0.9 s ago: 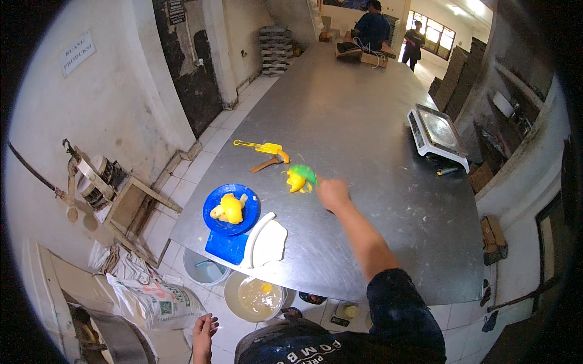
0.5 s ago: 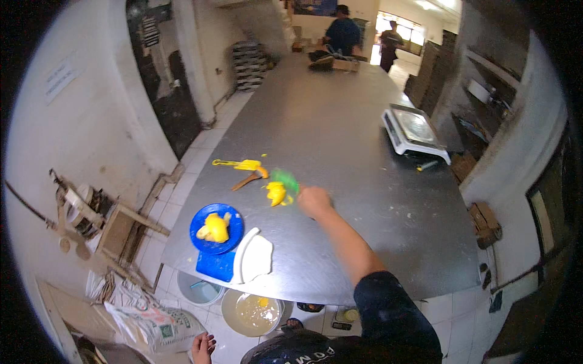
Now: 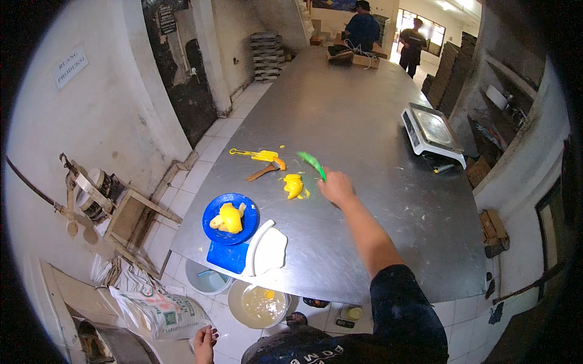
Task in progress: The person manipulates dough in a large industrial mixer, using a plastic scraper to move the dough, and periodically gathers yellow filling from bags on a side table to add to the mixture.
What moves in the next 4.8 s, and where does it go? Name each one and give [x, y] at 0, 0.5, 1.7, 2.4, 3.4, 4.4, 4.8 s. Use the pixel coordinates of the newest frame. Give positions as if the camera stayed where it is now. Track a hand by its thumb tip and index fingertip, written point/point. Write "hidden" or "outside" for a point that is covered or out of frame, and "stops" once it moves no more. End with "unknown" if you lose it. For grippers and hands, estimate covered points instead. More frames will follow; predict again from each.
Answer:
green plastic spoon: [313, 164] [289, 138] [326, 180] hidden hidden outside [342, 273]
left hand: [209, 331]/[210, 329] [208, 347]/[208, 345] [197, 300]/[203, 298] [300, 349]/[302, 347] outside outside [198, 324]/[202, 322]
right hand: [319, 181]/[325, 176] [295, 147]/[299, 145] [328, 207]/[330, 206] unknown

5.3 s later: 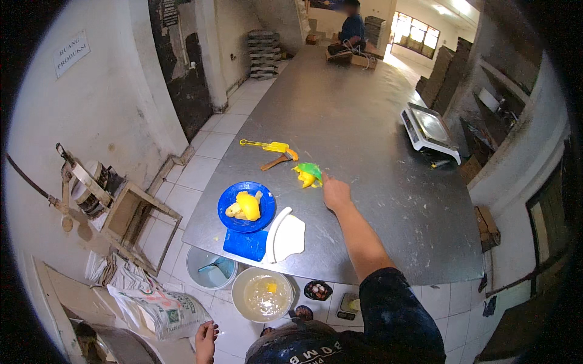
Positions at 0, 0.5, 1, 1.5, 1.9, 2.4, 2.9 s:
green plastic spoon: [312, 171] [314, 169] [319, 161] [333, 142] [174, 336] hidden hidden
left hand: [210, 326]/[211, 324] [224, 318]/[226, 316] [224, 324]/[225, 322] [239, 338]/[237, 335] outside unknown
right hand: [327, 181]/[328, 166] [328, 179]/[328, 166] [332, 176]/[333, 163] [338, 157]/[332, 159] [209, 343]/[210, 338] unknown

